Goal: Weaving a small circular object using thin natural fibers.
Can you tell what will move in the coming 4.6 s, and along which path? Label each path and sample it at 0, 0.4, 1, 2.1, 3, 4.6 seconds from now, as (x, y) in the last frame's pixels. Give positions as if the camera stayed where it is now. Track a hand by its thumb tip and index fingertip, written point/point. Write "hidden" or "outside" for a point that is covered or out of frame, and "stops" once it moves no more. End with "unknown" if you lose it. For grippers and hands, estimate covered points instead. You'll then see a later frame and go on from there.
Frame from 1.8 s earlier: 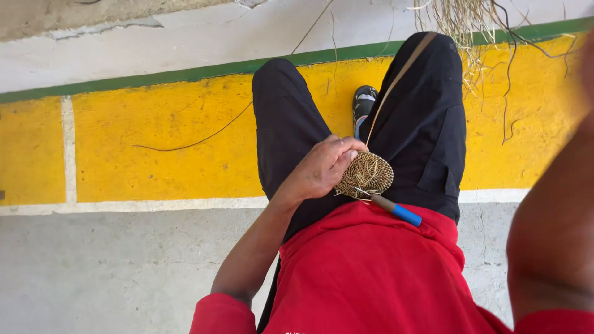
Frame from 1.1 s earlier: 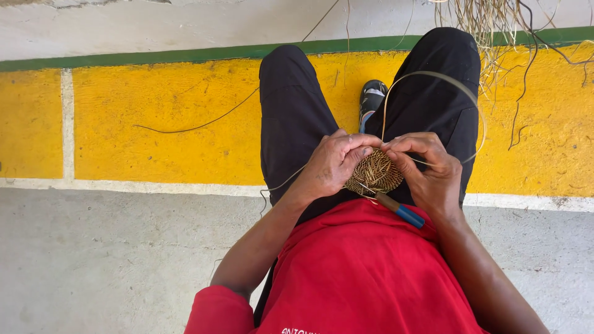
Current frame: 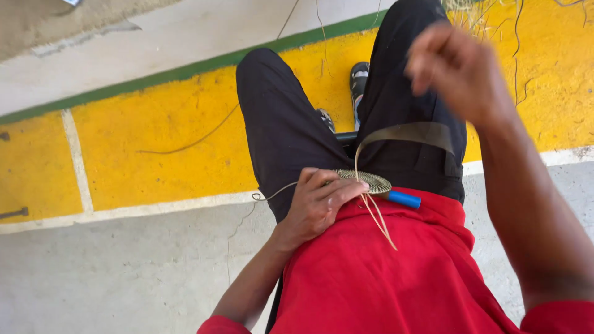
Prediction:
small round woven fiber disc: (360, 182) (361, 182) (353, 183) (359, 177) (367, 165) (359, 164)
thin tan weaving fiber strand: (373, 137) (363, 132) (377, 143) (366, 107) (357, 92) (435, 82)
left hand: (346, 192)/(364, 185) (349, 191)/(356, 184) (338, 190)/(326, 188) (357, 176)/(346, 170) (359, 157)/(366, 144) (353, 146)/(361, 142)
right hand: (416, 68)/(418, 68) (379, 196)/(373, 183) (383, 194)/(374, 186) (379, 176)/(373, 168) (375, 142)/(380, 152) (508, 37)/(542, 11)

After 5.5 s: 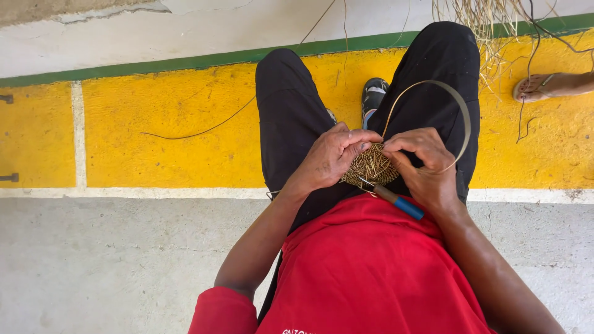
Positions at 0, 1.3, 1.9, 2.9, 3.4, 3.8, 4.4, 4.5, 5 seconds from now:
thin tan weaving fiber strand: (448, 88) (394, 255) (377, 126) (400, 147) (337, 35) (435, 86) (442, 73) (443, 75) (426, 231)
left hand: (370, 145)/(379, 137) (369, 161)/(385, 151) (369, 150)/(378, 146) (373, 150)/(382, 145) (369, 153)/(378, 148) (363, 143)/(368, 139) (364, 146)/(372, 140) (365, 147)/(372, 140) (364, 152)/(376, 145)
right hand: (387, 151)/(389, 145) (382, 148)/(373, 150) (396, 101)/(386, 101) (384, 124)/(378, 117) (357, 25)/(361, 38) (451, 53)/(450, 50) (395, 154)/(399, 147) (392, 151)/(396, 145) (391, 148)/(380, 136)

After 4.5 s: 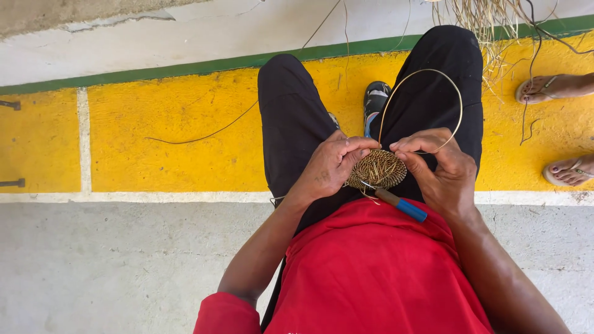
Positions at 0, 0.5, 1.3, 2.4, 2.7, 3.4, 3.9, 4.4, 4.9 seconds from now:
small round woven fiber disc: (377, 170) (378, 169) (380, 171) (385, 172) (379, 169) (379, 170) (377, 171) (374, 173) (377, 186)
thin tan weaving fiber strand: (447, 77) (432, 234) (416, 151) (308, 91) (420, 83) (452, 88) (462, 108) (465, 146) (480, 231)
left hand: (369, 150)/(377, 143) (369, 155)/(380, 148) (370, 159)/(381, 151) (374, 158)/(384, 152) (370, 151)/(373, 145) (372, 154)/(381, 147) (373, 155)/(381, 147) (370, 161)/(383, 150) (373, 188)/(366, 175)
right hand: (397, 154)/(401, 147) (396, 150)/(384, 139) (381, 142)/(372, 135) (357, 61)/(359, 66) outside/(454, 4) (397, 165)/(399, 158) (388, 164)/(393, 156) (383, 169)/(388, 161) (389, 194)/(391, 181)

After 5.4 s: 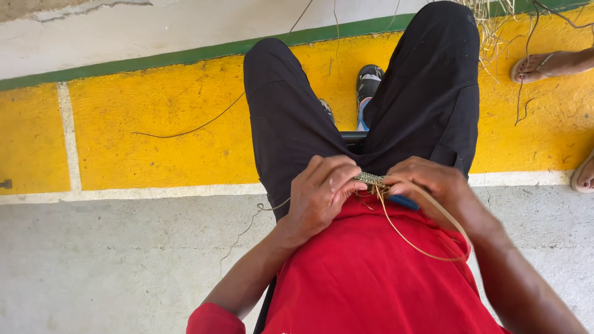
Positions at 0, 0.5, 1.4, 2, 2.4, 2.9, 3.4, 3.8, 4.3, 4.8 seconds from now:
small round woven fiber disc: (369, 180) (378, 186) (374, 177) (373, 170) (374, 172) (376, 166) (370, 162) stops
thin tan weaving fiber strand: (465, 252) (458, 279) (466, 220) (426, 134) (418, 158) (415, 166) (367, 110) (368, 116) (386, 49) (433, 97)
left hand: (367, 186)/(356, 172) (372, 184)/(376, 178) (360, 168)/(366, 164) (363, 157)/(368, 147) (368, 157)/(373, 155) (366, 152)/(380, 146) (362, 146)/(374, 141) (368, 154)/(379, 150) (366, 142)/(368, 136) (362, 140)/(371, 135)
right hand: (393, 190)/(388, 179) (388, 175)/(392, 168) (388, 156)/(380, 152) (397, 116)/(389, 109) (393, 128)/(390, 124) (385, 130)/(377, 125) (372, 88)/(372, 97) (368, 94)/(388, 107) outside (380, 126)/(382, 118)

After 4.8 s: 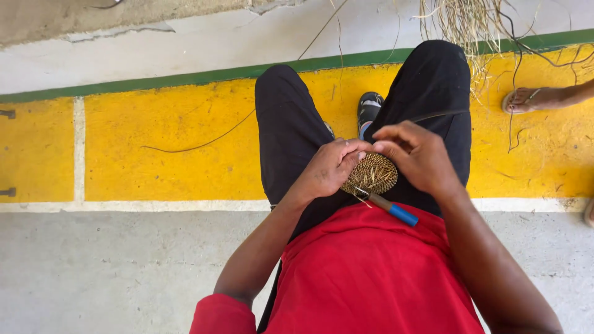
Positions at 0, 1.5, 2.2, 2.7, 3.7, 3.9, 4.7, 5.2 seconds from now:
thin tan weaving fiber strand: (429, 116) (436, 84) (438, 244) (387, 161) (415, 103) (425, 84) (440, 97) (447, 106)
left hand: (363, 153)/(372, 149) (367, 156)/(375, 151) (364, 176)/(383, 163) (370, 166)/(382, 161) (368, 162)/(369, 148) (365, 153)/(371, 152) (368, 154)/(377, 148) (369, 156)/(377, 147)
right hand: (380, 140)/(382, 134) (400, 155)/(408, 146) (381, 164)/(372, 162) (395, 119)/(386, 115) unknown

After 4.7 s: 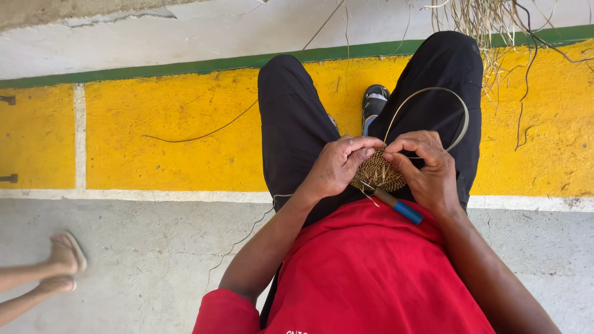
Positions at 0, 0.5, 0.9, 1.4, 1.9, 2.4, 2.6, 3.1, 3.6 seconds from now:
small round woven fiber disc: (377, 171) (377, 171) (374, 173) (373, 173) (372, 174) (371, 180) (380, 185) (382, 193) (383, 178)
thin tan weaving fiber strand: (450, 91) (457, 100) (461, 109) (461, 106) (453, 133) (441, 152) (444, 218) (387, 147) (394, 116)
left hand: (373, 148)/(382, 142) (374, 151)/(382, 142) (374, 154)/(382, 145) (374, 153)/(382, 145) (367, 158)/(382, 144) (366, 163)/(380, 150) (368, 179)/(381, 162) (377, 189)/(375, 184) (380, 163)/(379, 159)
right hand: (385, 158)/(388, 152) (389, 153)/(397, 149) (385, 160)/(393, 153) (385, 160)/(390, 154) (382, 165)/(386, 159) (385, 168)/(385, 160) (401, 153)/(393, 148) (422, 109)/(418, 103) (398, 138)/(393, 134)

